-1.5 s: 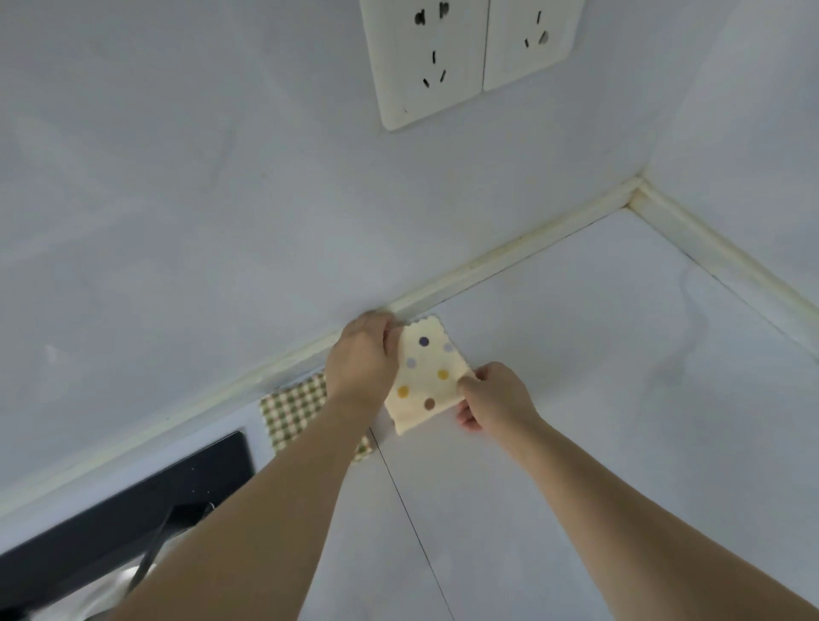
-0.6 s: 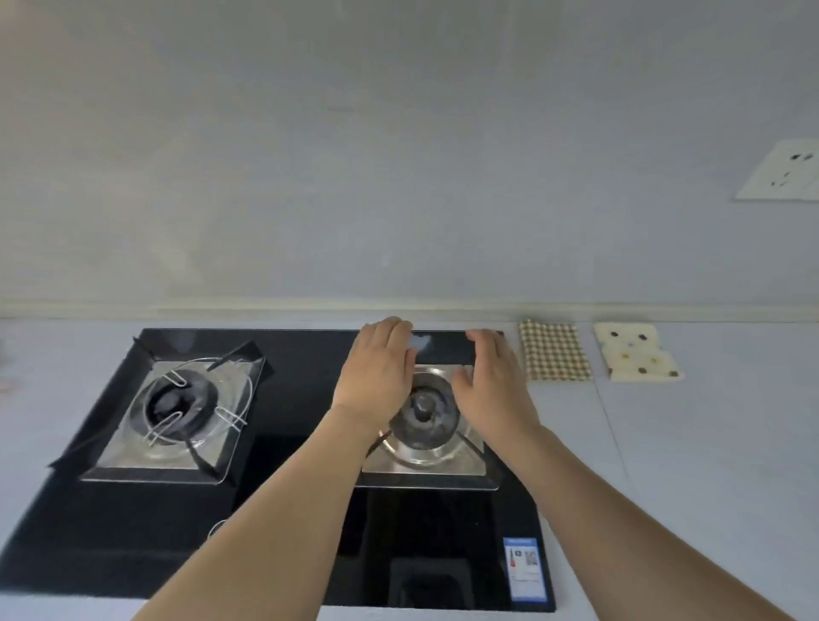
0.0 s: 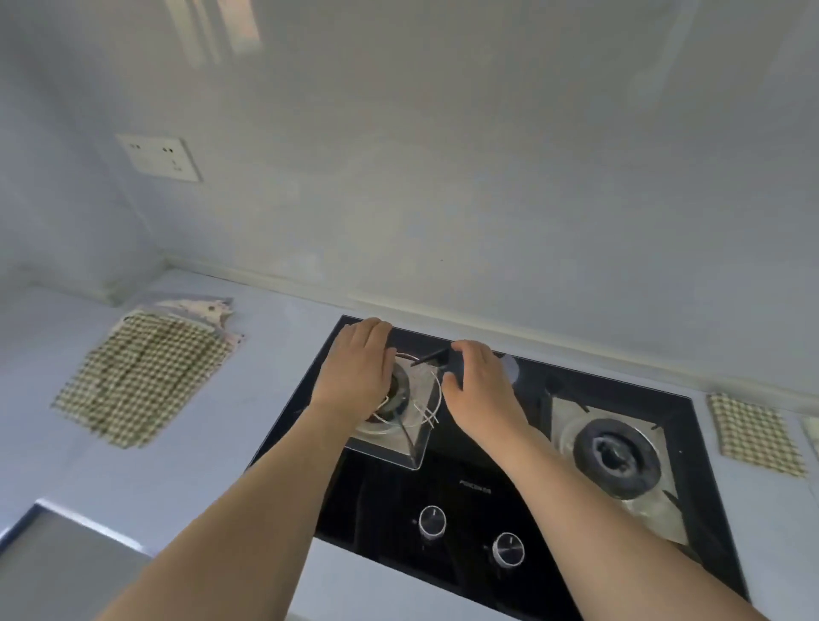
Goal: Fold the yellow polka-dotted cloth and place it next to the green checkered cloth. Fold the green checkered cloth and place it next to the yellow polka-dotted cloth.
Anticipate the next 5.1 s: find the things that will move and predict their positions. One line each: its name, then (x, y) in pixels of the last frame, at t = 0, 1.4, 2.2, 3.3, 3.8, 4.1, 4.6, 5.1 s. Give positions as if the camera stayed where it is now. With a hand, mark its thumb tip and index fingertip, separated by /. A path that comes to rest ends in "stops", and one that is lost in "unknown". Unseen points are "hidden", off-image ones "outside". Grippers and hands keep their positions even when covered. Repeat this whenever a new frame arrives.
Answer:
green checkered cloth: (143, 375) (76, 366) outside outside (45, 517) (45, 521) (24, 533) outside
left hand: (388, 347)/(384, 327) (94, 430)/(106, 424) (60, 408)/(73, 402) (59, 411)/(61, 416) (112, 454)/(129, 448) (109, 491)/(133, 473) (92, 465)/(98, 473) (71, 485)/(68, 485)
right hand: (449, 370)/(453, 338) (101, 429)/(113, 420) (71, 406)/(80, 413) (141, 416)/(131, 420) (206, 452)/(201, 447) (213, 472)/(211, 459) (192, 470)/(197, 465) (173, 452)/(156, 462)

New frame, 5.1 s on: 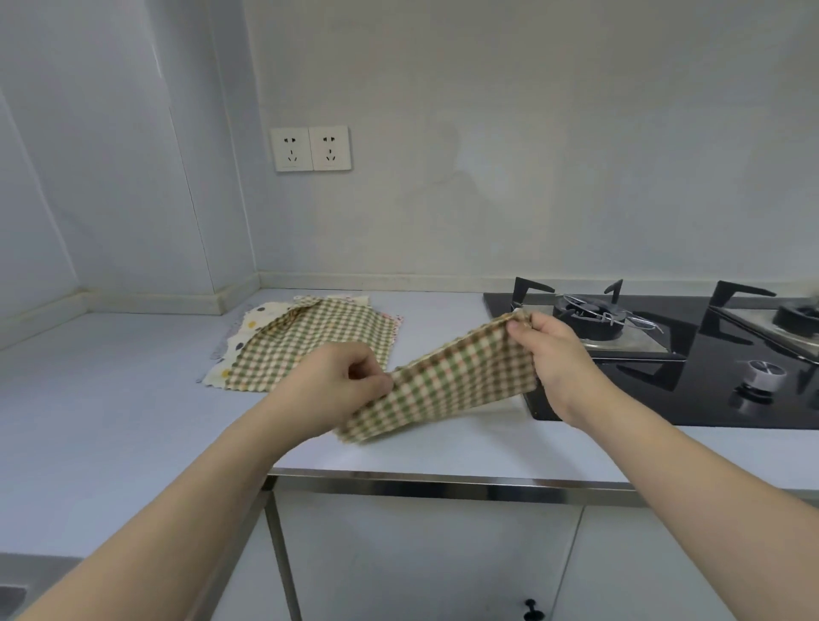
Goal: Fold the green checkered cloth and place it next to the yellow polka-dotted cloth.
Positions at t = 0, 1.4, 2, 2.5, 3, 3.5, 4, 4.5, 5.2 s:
green checkered cloth: (442, 382) (425, 407) (413, 408) (421, 425) (439, 415) (441, 398) (442, 407) (463, 407) (450, 419)
left hand: (395, 379)/(381, 387) (373, 382)/(372, 390) (383, 418)/(381, 398) (324, 452)/(354, 437) (372, 407)/(368, 417) (429, 352)/(429, 359) (418, 376)/(410, 376) (485, 405)/(456, 395) (443, 412)/(441, 430)
right hand: (507, 323)/(499, 331) (478, 362)/(471, 350) (445, 381)/(449, 357) (404, 532)/(413, 461) (441, 446)/(456, 451) (482, 370)/(491, 391) (475, 384)/(497, 390) (482, 401)/(491, 391) (485, 401)/(497, 391)

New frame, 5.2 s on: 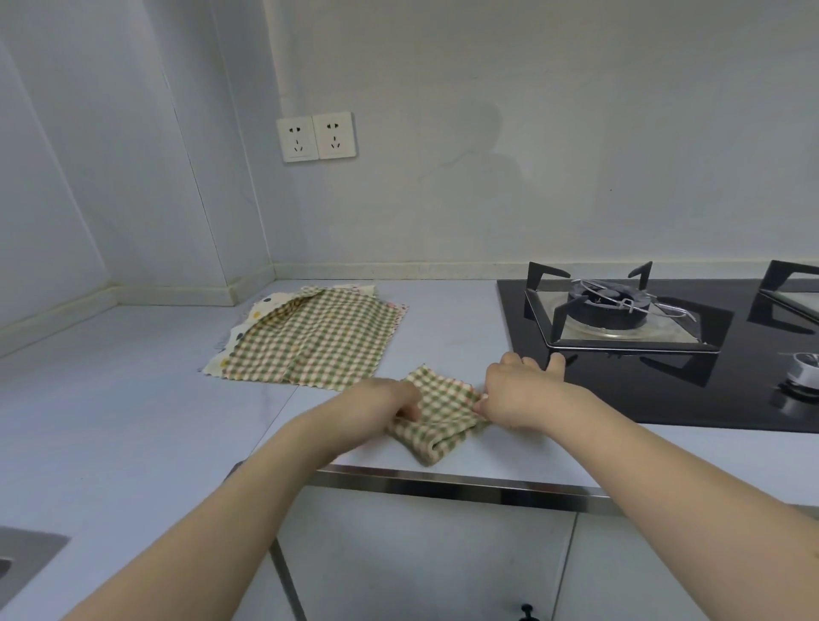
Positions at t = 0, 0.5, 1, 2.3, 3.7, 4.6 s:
green checkered cloth: (435, 414) (435, 414) (473, 387) (744, 122) outside outside
left hand: (422, 406)/(421, 424) (422, 345)/(408, 368) (429, 326)/(439, 358) (679, 95)/(683, 118) outside outside
right hand: (476, 395)/(493, 384) (467, 396)/(476, 390) (513, 333)/(509, 331) outside/(788, 101) outside outside

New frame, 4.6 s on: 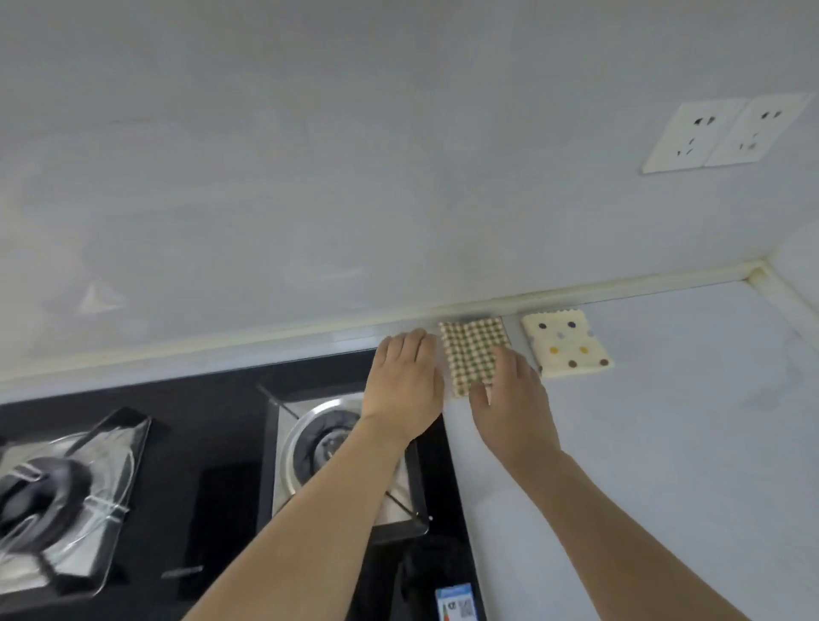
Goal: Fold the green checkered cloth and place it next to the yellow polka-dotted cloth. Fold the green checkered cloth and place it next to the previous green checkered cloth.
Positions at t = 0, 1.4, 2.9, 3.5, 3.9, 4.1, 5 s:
left hand: (433, 370)/(432, 341) outside outside outside outside outside outside
right hand: (478, 384)/(493, 353) outside outside outside outside outside outside

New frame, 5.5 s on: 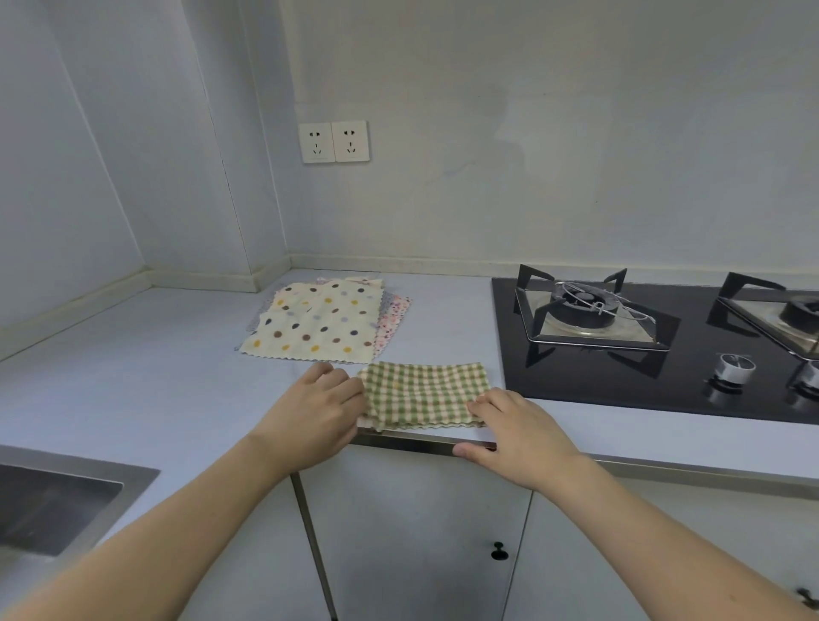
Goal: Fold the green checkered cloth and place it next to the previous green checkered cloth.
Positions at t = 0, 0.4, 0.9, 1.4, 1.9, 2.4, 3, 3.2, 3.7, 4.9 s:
green checkered cloth: (425, 394) (417, 396) (419, 377) (437, 409) (415, 387) (425, 378) (401, 383) (401, 380) (404, 367) (418, 378)
left hand: (348, 412)/(345, 415) (349, 453)/(360, 406) (348, 344)/(352, 356) (349, 365)/(341, 382) (329, 345)/(343, 347) (388, 362)/(392, 352) (372, 372)/(376, 360) (358, 373)/(366, 363) (347, 380)/(367, 362) (386, 347)/(384, 358)
right hand: (452, 443)/(464, 402) (453, 446)/(465, 406) (484, 351)/(492, 360) (506, 362)/(505, 374) (481, 351)/(475, 351) (468, 329)/(463, 310) (426, 362)/(435, 337) (427, 359)/(434, 334) (402, 378)/(407, 359) (447, 351)/(456, 365)

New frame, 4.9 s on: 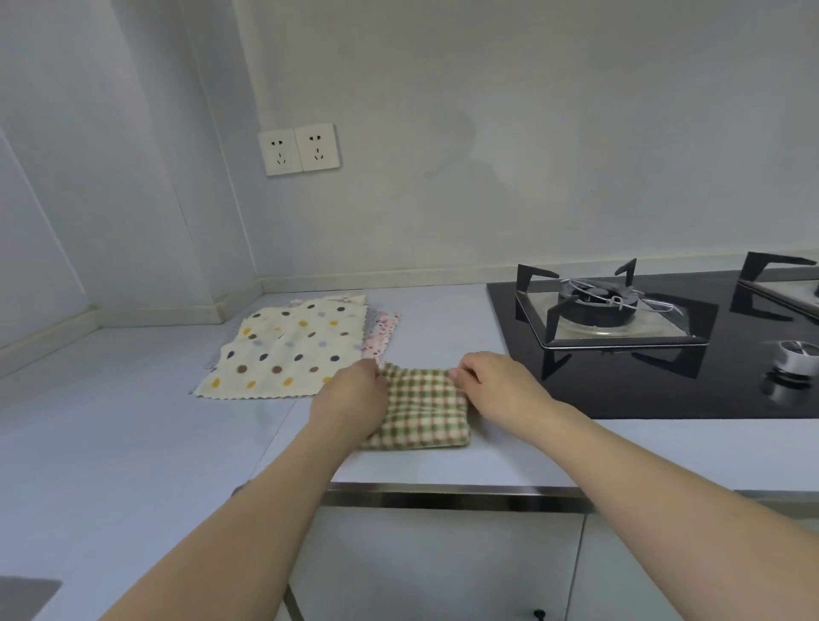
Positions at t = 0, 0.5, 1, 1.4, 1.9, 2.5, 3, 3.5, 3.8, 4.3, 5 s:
green checkered cloth: (417, 407) (410, 410) (437, 417) (432, 423) (435, 436) (435, 447) (442, 442) (472, 434) (458, 379) (578, 226) outside
left hand: (375, 372)/(372, 386) (392, 364)/(367, 370) (433, 457)/(430, 444) (418, 460)/(420, 463) (403, 488)/(399, 497) (411, 388)/(418, 401) (434, 395)/(431, 407) (440, 361)/(429, 413) (428, 324)/(415, 367) (534, 185)/(529, 218) outside
right hand: (449, 369)/(463, 386) (459, 379)/(470, 396) (487, 406)/(490, 403) (484, 420)/(462, 416) (462, 472)/(471, 454) (480, 430)/(516, 438) (495, 415)/(497, 411) (527, 353)/(513, 380) (502, 315)/(496, 341) (620, 165)/(612, 206) outside

